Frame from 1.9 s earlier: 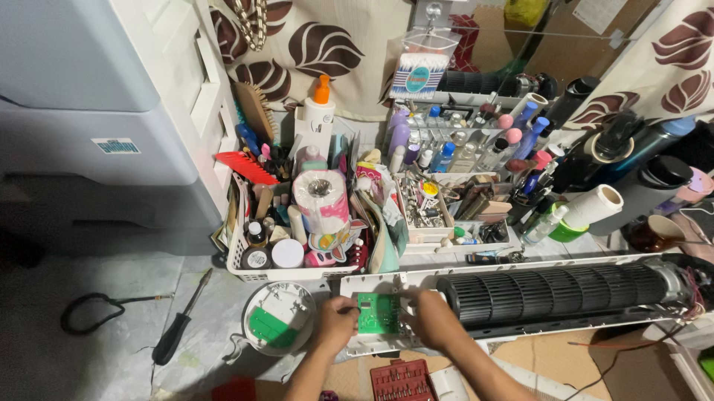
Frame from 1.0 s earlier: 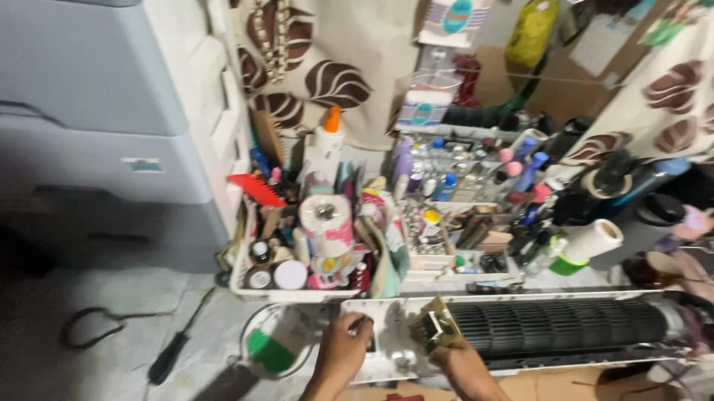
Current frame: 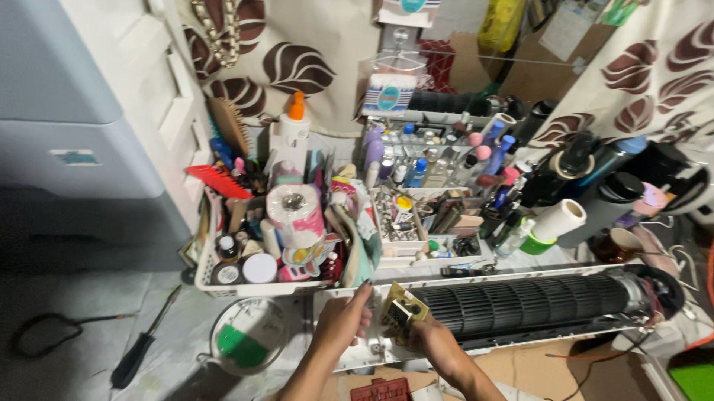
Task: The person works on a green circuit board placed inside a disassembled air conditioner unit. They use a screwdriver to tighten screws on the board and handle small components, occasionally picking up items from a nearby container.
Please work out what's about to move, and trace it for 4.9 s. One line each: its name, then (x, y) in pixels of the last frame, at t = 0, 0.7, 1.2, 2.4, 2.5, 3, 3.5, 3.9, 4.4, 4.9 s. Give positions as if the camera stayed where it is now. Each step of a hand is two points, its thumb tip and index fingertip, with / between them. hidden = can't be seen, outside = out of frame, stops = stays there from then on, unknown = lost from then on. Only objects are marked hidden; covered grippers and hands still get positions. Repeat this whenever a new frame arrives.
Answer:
green and yellow rectangular circuit board: (403, 311) (357, 328) (355, 330) (364, 313) (364, 315) (359, 318) (352, 323) (347, 326) (347, 322) (350, 320)
left hand: (366, 288)/(367, 318) (337, 328)/(338, 324) (336, 332)/(336, 329) (353, 309)/(353, 300) (349, 312)/(352, 302) (339, 319)/(338, 311) (334, 319)/(336, 315) (327, 324)/(328, 318) stops
right hand: (414, 327)/(402, 314) (375, 352)/(373, 306) (365, 350)/(370, 306) (381, 344)/(385, 304) (387, 345)/(385, 301) (410, 333)/(400, 313) (402, 344)/(396, 343) (397, 341)/(393, 343) (362, 348)/(368, 309) (366, 344)/(370, 305)

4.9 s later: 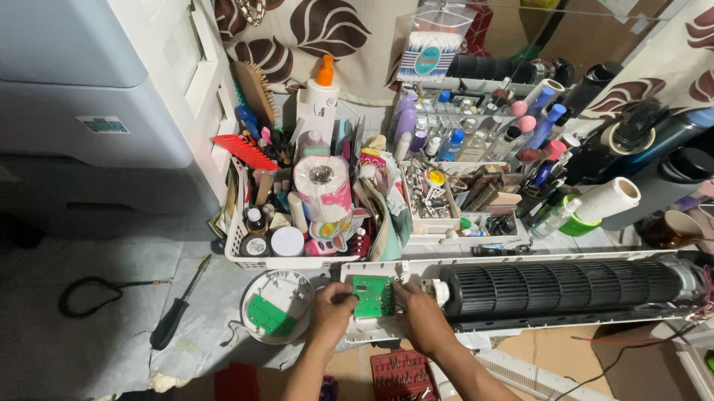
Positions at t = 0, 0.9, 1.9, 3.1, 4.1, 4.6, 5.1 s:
left hand: (355, 300)/(353, 291) (375, 277)/(371, 271) (354, 284)/(354, 287) (349, 293)/(349, 295) (351, 297)/(349, 295) stops
right hand: (390, 320)/(395, 282) (392, 316)/(392, 286) (384, 315)/(380, 290) (378, 322)/(378, 281) stops

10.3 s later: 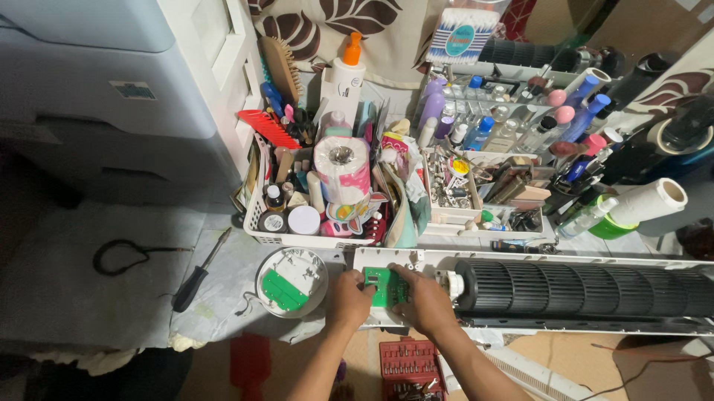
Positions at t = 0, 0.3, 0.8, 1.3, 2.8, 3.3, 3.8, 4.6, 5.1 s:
green and yellow rectangular circuit board: (385, 287) (385, 289) (385, 290) (385, 287) (386, 286) (387, 286) (388, 288) (416, 273) (416, 278)
left hand: (373, 287)/(366, 285) (372, 289)/(364, 285) (373, 291)/(363, 285) (374, 290)/(365, 285) (372, 289)/(367, 286) (373, 289)/(367, 284) (375, 289)/(368, 284) (369, 268)/(374, 269) (390, 276)/(392, 272)
right hand: (398, 313)/(391, 267) (398, 314)/(392, 268) (398, 315)/(397, 271) (399, 313)/(397, 268) (401, 311)/(396, 264) (402, 310)/(398, 263) (396, 313)/(400, 264) (430, 289)/(419, 284) (432, 292)/(419, 285)

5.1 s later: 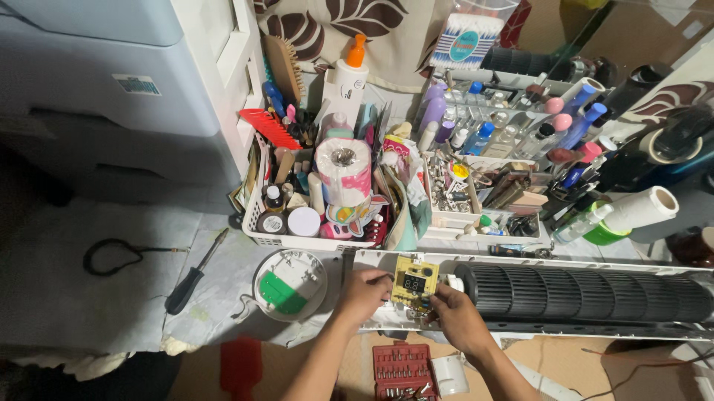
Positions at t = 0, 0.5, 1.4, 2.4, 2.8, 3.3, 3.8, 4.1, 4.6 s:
green and yellow rectangular circuit board: (414, 283) (411, 286) (398, 290) (383, 292) stops
left hand: (388, 281)/(390, 277) (383, 268)/(384, 278) (387, 270)/(385, 272) (366, 286)/(361, 284) (366, 290)/(361, 287) (365, 288)/(363, 282) stops
right hand: (430, 298)/(417, 291) (426, 300)/(416, 294) (415, 311)/(410, 296) (402, 315)/(402, 274) (397, 317)/(403, 273) stops

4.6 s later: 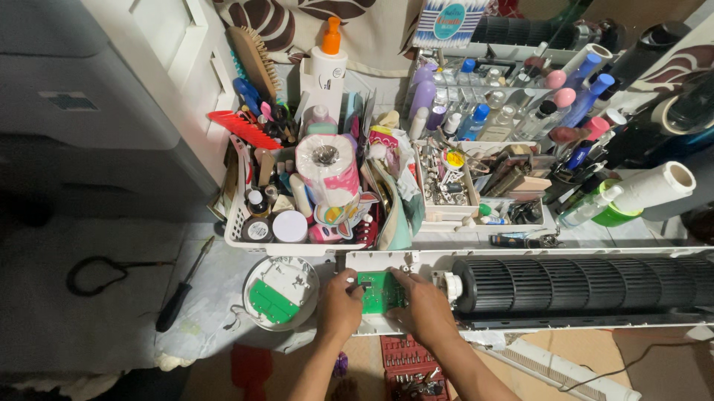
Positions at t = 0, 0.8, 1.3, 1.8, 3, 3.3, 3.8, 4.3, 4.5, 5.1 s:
left hand: (361, 289)/(355, 276) (362, 289)/(354, 274) (364, 288)/(357, 274) (361, 284)/(358, 278) (359, 284)/(358, 276) (359, 282)/(356, 274) (360, 281)/(357, 276) (361, 286)/(358, 282) (361, 288)/(359, 283) (347, 295)/(343, 289)
right hand: (391, 317)/(394, 269) (392, 319)/(394, 270) (390, 320)/(394, 268) (415, 316)/(412, 278) (424, 304)/(420, 301) (427, 303)/(422, 301) (410, 311)/(405, 273) (393, 319)/(386, 267) (388, 318)/(388, 269) (387, 318)/(388, 269)

